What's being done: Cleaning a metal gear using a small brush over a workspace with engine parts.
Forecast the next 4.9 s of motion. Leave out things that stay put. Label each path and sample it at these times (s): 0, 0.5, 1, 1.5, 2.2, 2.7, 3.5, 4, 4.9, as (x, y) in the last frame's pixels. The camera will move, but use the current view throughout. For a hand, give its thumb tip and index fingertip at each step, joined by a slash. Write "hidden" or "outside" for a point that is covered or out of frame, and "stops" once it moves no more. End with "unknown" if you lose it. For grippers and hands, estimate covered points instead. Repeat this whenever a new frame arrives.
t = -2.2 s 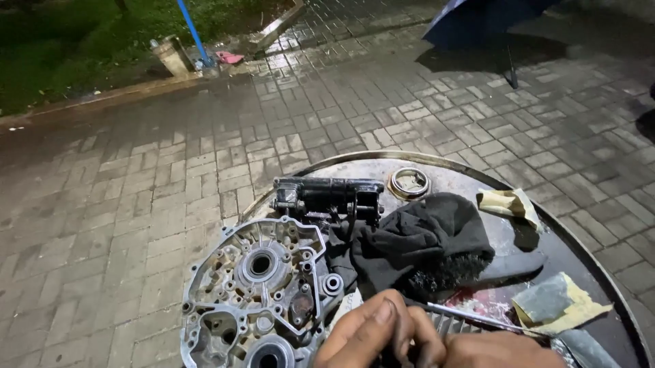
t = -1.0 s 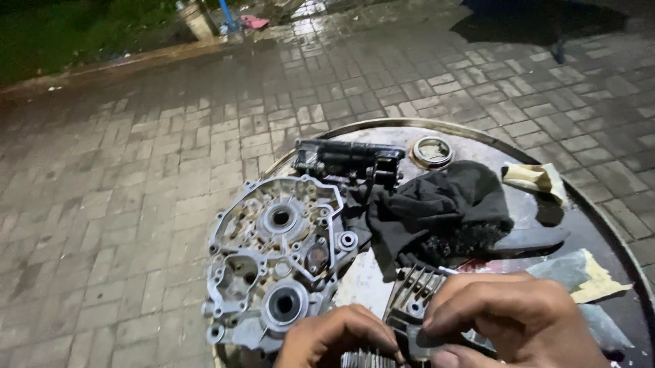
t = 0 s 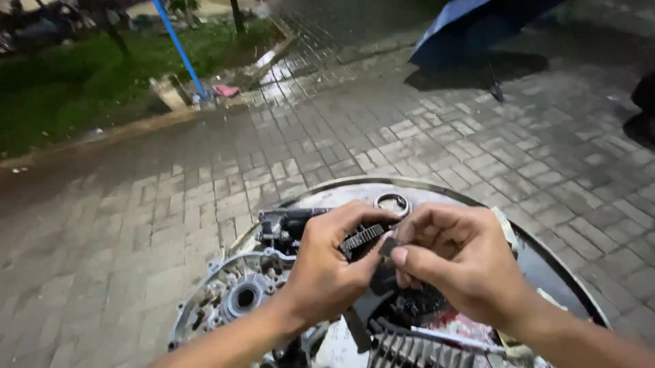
small metal gear: (361, 239) (356, 316) (340, 298) (341, 288) (351, 274) (356, 277) (342, 267) (346, 276) (351, 276)
small dark abrasive piece: (389, 247) (390, 297) (388, 296) (382, 290) (372, 282) (377, 285) (382, 271) (376, 275) (376, 290)
left hand: (391, 234)/(395, 215) (380, 315)/(381, 297) (331, 261)/(353, 280) (332, 235)/(354, 272) (348, 228)/(370, 255) (354, 231)/(374, 252) (378, 266)/(368, 273) (352, 240)/(363, 261) (352, 221)/(367, 252)
right hand: (395, 251)/(403, 253) (396, 302)/(398, 292) (389, 299)/(392, 289) (386, 297)/(385, 284) (376, 290)/(374, 277) (377, 289)/(378, 280) (379, 279)/(386, 263) (381, 280)/(387, 270) (376, 297)/(388, 292)

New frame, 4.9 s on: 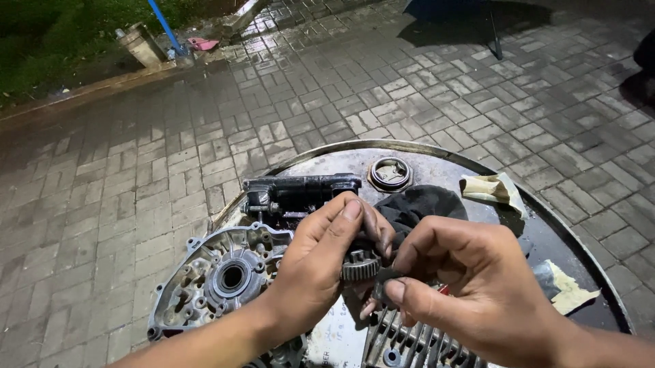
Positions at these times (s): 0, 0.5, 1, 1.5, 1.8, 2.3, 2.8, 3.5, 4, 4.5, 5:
small metal gear: (359, 268) (360, 268) (364, 271) (367, 266) (366, 266) (365, 262) (362, 260) (359, 263) (361, 264) (360, 265) (359, 254)
small dark abrasive piece: (387, 282) (383, 271) (381, 276) (378, 277) (378, 276) (377, 274) (383, 261) (375, 271) (374, 276) (375, 269) (373, 252)
left hand: (360, 204)/(377, 239) (364, 207)/(383, 241) (367, 212)/(378, 246) (370, 220)/(372, 248) (367, 219)/(365, 252) (361, 216)/(365, 248) (359, 224)/(379, 237) (340, 249)/(354, 245) (341, 249)/(355, 244) (345, 252)/(352, 248) (341, 240)/(352, 236)
right hand: (388, 290)/(401, 284) (380, 284)/(395, 280) (380, 285)/(396, 284) (380, 284)/(392, 284) (379, 289)/(395, 289) (383, 291)/(401, 295) (380, 277)/(409, 278) (374, 281)/(398, 281) (373, 288)/(396, 290) (375, 281)/(399, 283) (370, 275)/(397, 278)

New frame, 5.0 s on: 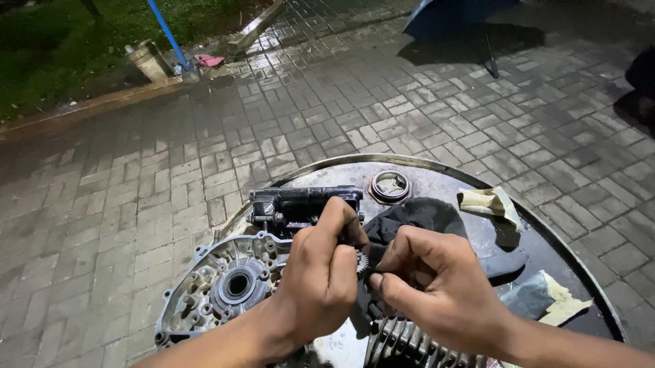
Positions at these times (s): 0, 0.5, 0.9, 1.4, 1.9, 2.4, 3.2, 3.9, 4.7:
small metal gear: (360, 262) (355, 260) (358, 267) (358, 269) (359, 266) (360, 266) (363, 264) (328, 258) (338, 274)
small dark abrasive piece: (374, 261) (366, 255) (368, 253) (370, 250) (369, 246) (374, 248) (374, 251) (371, 257) (401, 265)
left hand: (343, 247)/(354, 245) (340, 238)/(351, 236) (339, 233)/(350, 233) (340, 237)/(349, 238) (338, 236)/(347, 236) (343, 239)/(353, 238) (346, 242)/(354, 240) (325, 229)/(327, 211) (341, 213)/(348, 234)
right hand: (371, 282)/(396, 285) (368, 264)/(383, 271) (368, 261)/(393, 272) (368, 260)/(391, 268) (369, 257)/(392, 265) (371, 257)/(394, 264) (375, 260)/(402, 268) (373, 273)/(382, 274) (398, 272)/(407, 272)

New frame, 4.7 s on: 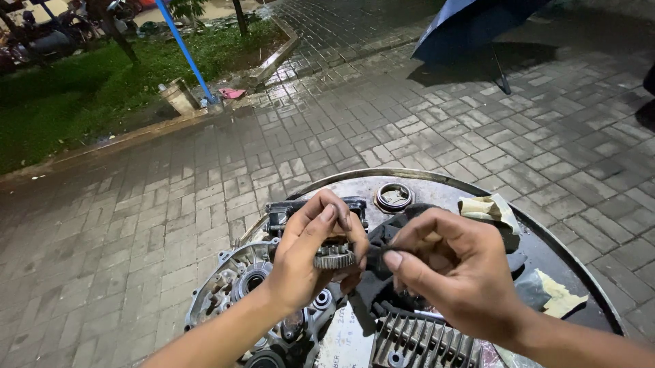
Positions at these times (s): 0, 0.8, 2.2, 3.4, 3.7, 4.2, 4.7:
small metal gear: (335, 258) (362, 269) (354, 261) (358, 263) (364, 266) (355, 269) (340, 276)
small dark abrasive piece: (389, 251) (375, 262) (374, 262) (375, 261) (375, 260) (402, 231) (393, 251)
left hand: (336, 207)/(344, 226) (359, 224)/(370, 242) (353, 213)/(355, 232) (353, 216)/(356, 235) (360, 226)/(367, 244) (358, 225)/(364, 242) (337, 219)/(341, 242)
right hand: (386, 258)/(395, 258) (376, 269)/(391, 274) (375, 268)/(399, 271) (374, 270)/(397, 273) (375, 270)/(396, 276) (404, 232)/(421, 241) (395, 252)/(418, 259)

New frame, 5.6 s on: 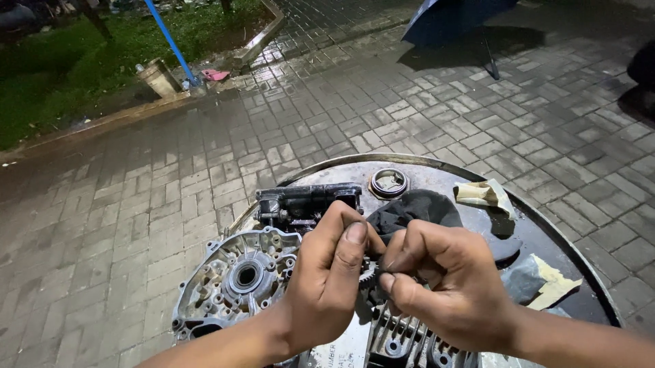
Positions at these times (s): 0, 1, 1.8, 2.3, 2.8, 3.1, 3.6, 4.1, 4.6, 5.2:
small metal gear: (364, 272) (353, 275) (352, 272) (351, 275) (349, 270) (347, 267) (347, 273) (349, 265) (345, 266) (342, 283)
small dark abrasive piece: (381, 272) (376, 278) (374, 271) (374, 285) (373, 271) (372, 268) (372, 283) (371, 268) (378, 276) (386, 287)
left hand: (361, 230)/(376, 247) (356, 280)/(343, 253) (356, 276)/(336, 253) (355, 279)/(334, 256) (357, 273)/(339, 249) (353, 270)/(335, 246) (348, 276)/(331, 258) (352, 265)/(339, 252) (348, 269)/(330, 251) (332, 282)/(326, 243)
right hand: (383, 275)/(412, 283) (376, 282)/(405, 281) (375, 277)/(404, 278) (371, 286)/(401, 287) (373, 275)/(400, 274) (372, 275)/(402, 276) (372, 282)/(406, 279) (374, 272)/(405, 271) (370, 286)/(398, 281) (384, 291)/(410, 302)

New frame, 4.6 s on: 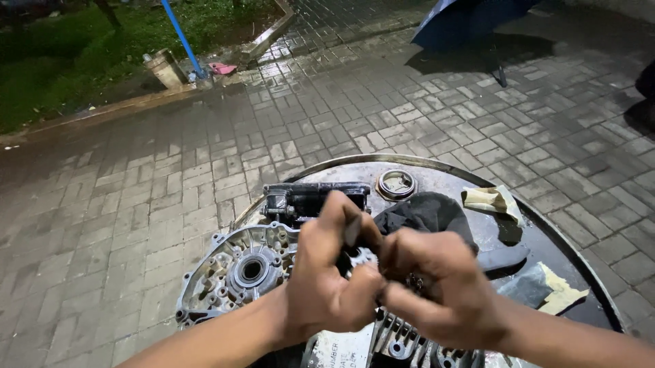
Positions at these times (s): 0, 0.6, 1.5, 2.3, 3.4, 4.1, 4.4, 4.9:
small metal gear: (361, 262) (360, 279) (369, 294) (377, 285) (381, 288) (380, 286) (378, 285) (377, 274)
small dark abrasive piece: (392, 273) (402, 285) (408, 290) (405, 278) (394, 287) (393, 282) (389, 288) (389, 280)
left hand: (364, 265)/(347, 246) (351, 276)/(344, 238) (360, 284)/(365, 255) (366, 276)/(363, 249) (375, 280)/(362, 262) (374, 279)/(360, 262) (373, 272)/(360, 259) (368, 264)/(353, 252)
right hand: (382, 283)/(411, 280) (400, 289)/(426, 301) (420, 296)/(429, 296) (406, 284)/(404, 268) (398, 293)/(427, 295) (395, 293)/(425, 295) (396, 293)/(426, 298) (392, 285)/(425, 289)

